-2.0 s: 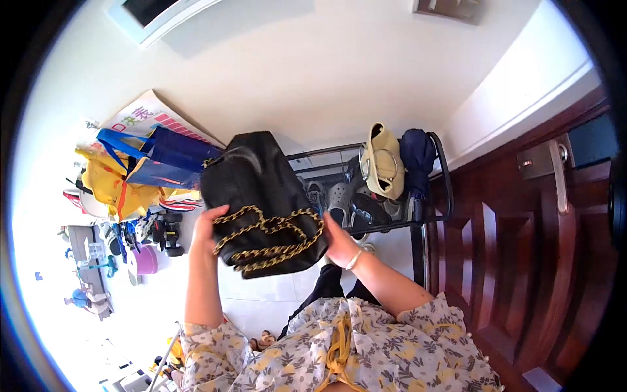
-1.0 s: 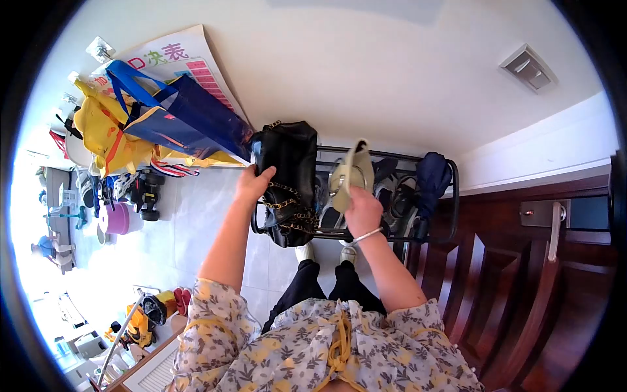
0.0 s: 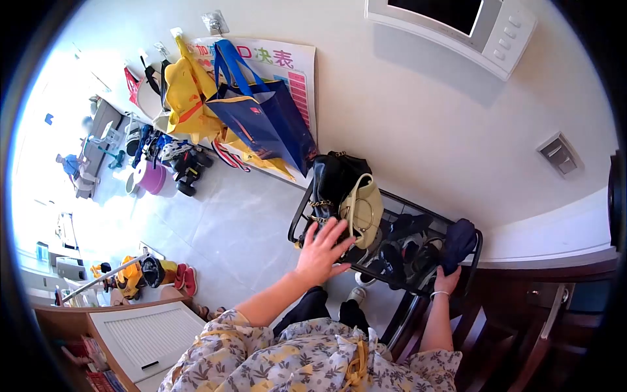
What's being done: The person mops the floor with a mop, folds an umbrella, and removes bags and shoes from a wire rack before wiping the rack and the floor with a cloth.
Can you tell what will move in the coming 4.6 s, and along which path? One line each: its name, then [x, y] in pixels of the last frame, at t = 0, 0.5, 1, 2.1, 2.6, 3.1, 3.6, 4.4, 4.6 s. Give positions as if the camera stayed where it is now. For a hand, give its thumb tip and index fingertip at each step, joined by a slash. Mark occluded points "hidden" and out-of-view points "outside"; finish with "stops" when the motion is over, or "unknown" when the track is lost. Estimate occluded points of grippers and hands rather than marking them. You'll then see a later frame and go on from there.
navy folding umbrella: [457, 245] [421, 228] [391, 221] stops
small black strap shoe: hidden hidden hidden [395, 265] [380, 302] [350, 338] [341, 331] stops
small black strap shoe: hidden hidden hidden [410, 223] [410, 223] [410, 223] [410, 223] [410, 223] [406, 239]
black and cream sneaker with green sole: hidden hidden hidden [429, 276] [409, 318] [373, 335] [351, 343] stops
black and cream sneaker: hidden hidden [427, 255] [427, 255] [427, 255] [427, 255] [401, 312] [363, 336] [357, 332]
white, black and pink sneaker: hidden hidden [413, 246] [413, 246] [413, 246] [412, 249] [391, 291] [360, 319] [360, 319]
left hand: [343, 259]/[351, 233] [328, 258]/[342, 241] [313, 262]/[324, 249] [278, 298]/[284, 293] [308, 307]/[316, 302] [402, 274]/[414, 268] [373, 318]/[374, 317] [377, 278]/[384, 279] [379, 253]/[385, 251]
right hand: [441, 266]/[461, 263] [405, 250]/[423, 245] [375, 270]/[395, 261] [402, 280]/[419, 278] [382, 324]/[389, 323] [344, 349]/[346, 350] [346, 345]/[352, 347] [365, 337]/[365, 339] [387, 316]/[392, 319]

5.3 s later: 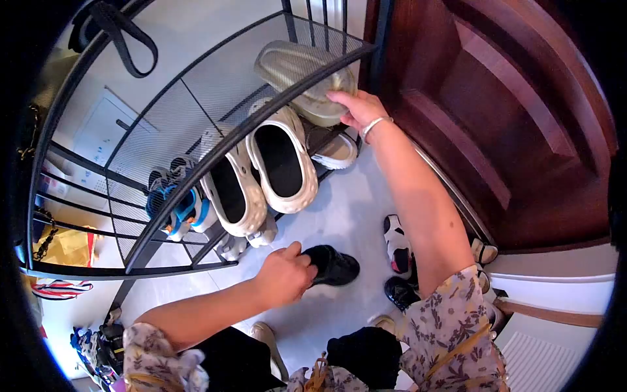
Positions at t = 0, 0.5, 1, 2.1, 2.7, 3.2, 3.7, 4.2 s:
small black strap shoe: [329, 267] [376, 273] stops
pale yellow slide sandal: [306, 78] [372, 146] [445, 222] hidden [455, 229] stops
pair of white clogs with black insoles: [259, 169] [259, 169] [256, 165] [422, 218] [415, 218] stops
off-white clog: [333, 149] [333, 149] [333, 149] [333, 149] [305, 137] [318, 154] [330, 168] [334, 168]
pair of black loafers: hidden hidden hidden [278, 175] [289, 170] [293, 181] [300, 193] [296, 195]
left hand: [306, 284]/[303, 278] [365, 269]/[368, 256] [267, 191]/[247, 168] [413, 251]/[419, 224] [300, 199]/[293, 176] [307, 204]/[300, 196] [318, 222]/[312, 218] [317, 220]/[306, 218]
right hand: [329, 94]/[336, 96] [416, 200]/[407, 180] [465, 249]/[460, 245] [463, 223]/[465, 214] [344, 152]/[353, 152] [347, 174]/[357, 166] [363, 191]/[372, 185] [374, 177]/[383, 166]

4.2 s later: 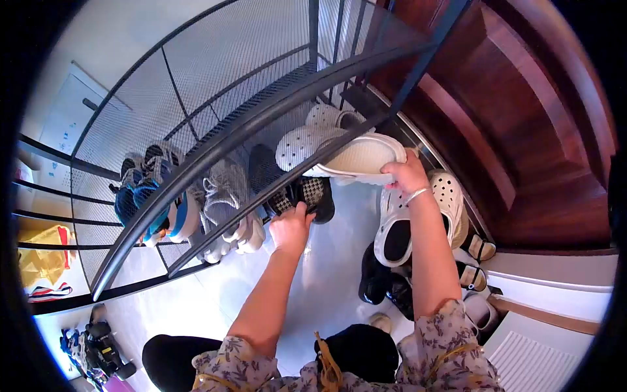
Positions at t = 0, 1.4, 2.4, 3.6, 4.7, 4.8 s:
off-white clog: [341, 156] [466, 191] [460, 182] stops
off-white clog: [333, 120] [333, 120] [377, 202] [437, 215] stops
pair of black loafers: [291, 186] [319, 248] [345, 309] stops
pair of light grey sneakers: [227, 211] [227, 211] [223, 205] [342, 254] [330, 253] [330, 253]
blue and white child's sneaker: [132, 198] [132, 198] [132, 198] [132, 198] [158, 218] [200, 254]
blue and white child's sneaker: [170, 193] [170, 193] [170, 193] [170, 193] [204, 226] [257, 269]
left hand: [314, 215]/[302, 213] [344, 298]/[338, 298] [224, 225]/[202, 217] [340, 266]/[323, 268] [222, 293]/[194, 266] [291, 351]/[268, 323]
right hand: [384, 169]/[392, 156] [478, 229]/[474, 227] [381, 250]/[380, 238] [376, 242]/[380, 217] outside outside

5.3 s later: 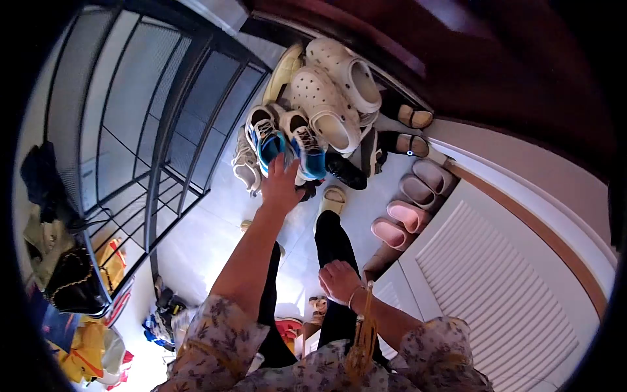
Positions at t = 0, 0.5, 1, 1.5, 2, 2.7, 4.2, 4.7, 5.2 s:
blue and white child's sneaker: [265, 139] [251, 136] [239, 134] [227, 132] stops
light green cloth: hidden hidden outside outside outside [108, 70] [70, 178] [136, 251] [41, 134]
left hand: [301, 193]/[295, 166] [224, 334]/[222, 322] [230, 349]/[225, 340] outside [92, 316]/[99, 303] [84, 316]/[96, 310] [86, 320]/[87, 309] [88, 312]/[92, 304] [89, 312]/[91, 302]
right hand: [323, 282]/[325, 277] [353, 373]/[356, 370] outside outside outside [128, 69]/[120, 56] [111, 205]/[106, 202] [147, 257]/[147, 260] [53, 118]/[53, 113]

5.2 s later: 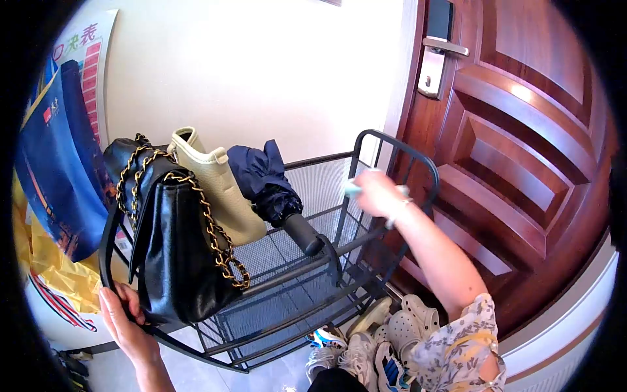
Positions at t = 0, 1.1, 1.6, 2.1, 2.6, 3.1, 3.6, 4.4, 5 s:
light green cloth: [357, 187] [332, 189] [386, 147] [326, 155] [410, 161] [400, 243] [392, 242] [237, 358] hidden
left hand: [102, 287]/[122, 296] [103, 285]/[123, 293] [102, 287]/[124, 297] [102, 286]/[125, 297] [103, 285]/[122, 298] [113, 305]/[92, 276] [99, 290]/[100, 269] [133, 318]/[146, 305] [157, 329]/[120, 301]
right hand: [361, 196]/[356, 193] [331, 194]/[332, 189] [394, 145]/[389, 127] [329, 154]/[327, 153] [413, 153]/[415, 151] [402, 247]/[403, 240] [388, 246]/[387, 248] [251, 356]/[249, 349] [320, 254]/[322, 245]

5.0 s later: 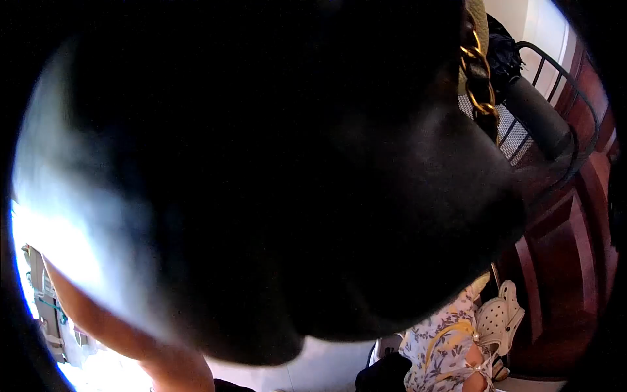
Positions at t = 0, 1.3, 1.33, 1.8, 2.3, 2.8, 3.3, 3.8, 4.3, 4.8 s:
blue and white child's sneaker: [414, 291] [414, 291] [414, 291] [414, 291] [414, 291] [380, 310] [343, 341] stops
light green cloth: hidden [270, 240] [277, 249] [428, 226] [434, 279] [411, 281] [386, 281] [427, 227] [369, 220] [381, 225]
left hand: [97, 212]/[57, 139] [51, 146]/[97, 152] [54, 151]/[99, 148] [105, 189]/[102, 177] [99, 181]/[90, 167] [97, 181]/[86, 161] [104, 172]/[94, 146] [97, 178]/[86, 148] [110, 171]/[100, 145] [132, 150]/[141, 132]
right hand: [448, 185]/[454, 175] [282, 248]/[275, 236] [285, 252]/[279, 242] [438, 241]/[441, 228] [438, 275]/[444, 263] [391, 298]/[393, 299] [395, 284]/[394, 282] [423, 234]/[429, 230] [364, 233]/[363, 225] [383, 237]/[384, 230]

